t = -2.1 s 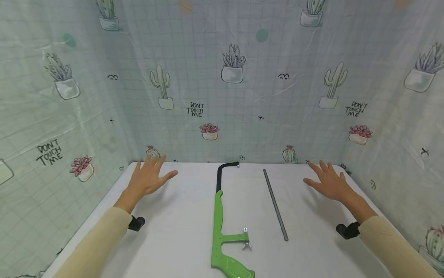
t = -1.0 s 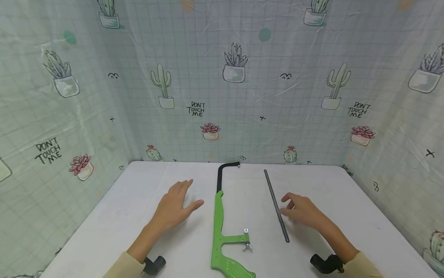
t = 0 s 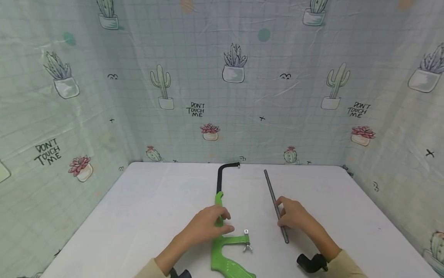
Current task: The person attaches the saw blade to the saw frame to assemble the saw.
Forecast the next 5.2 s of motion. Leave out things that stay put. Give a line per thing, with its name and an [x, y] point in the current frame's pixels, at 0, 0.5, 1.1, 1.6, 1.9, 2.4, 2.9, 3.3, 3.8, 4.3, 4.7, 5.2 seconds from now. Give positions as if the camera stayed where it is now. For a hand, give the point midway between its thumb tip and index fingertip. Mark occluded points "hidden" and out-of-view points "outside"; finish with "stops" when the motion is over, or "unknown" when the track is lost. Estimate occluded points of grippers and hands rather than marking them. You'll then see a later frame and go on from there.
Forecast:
gray metal saw blade: [276, 206] [276, 207] [276, 210] [272, 207] [271, 204] [266, 197] [258, 192] [253, 190] [247, 194] stops
left hand: [230, 225] [233, 241] stops
right hand: [276, 216] [275, 216] [276, 216] [274, 212] [273, 210] [267, 206] [259, 203] [255, 204] [250, 210] stops

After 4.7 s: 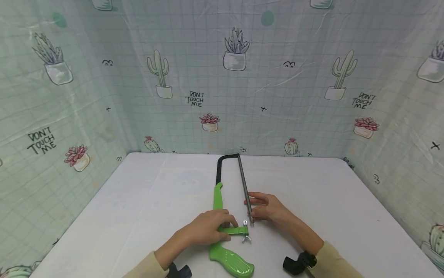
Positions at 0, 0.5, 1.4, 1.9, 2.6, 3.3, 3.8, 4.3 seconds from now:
right hand: [248, 204] [248, 204] [247, 203] [246, 205] [243, 210] [243, 212] [244, 212] [250, 222]

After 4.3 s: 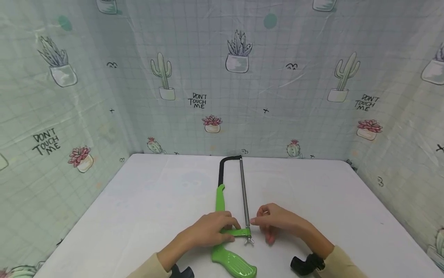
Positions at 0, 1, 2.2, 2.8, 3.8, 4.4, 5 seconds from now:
right hand: [253, 224] [253, 249] [253, 248] stops

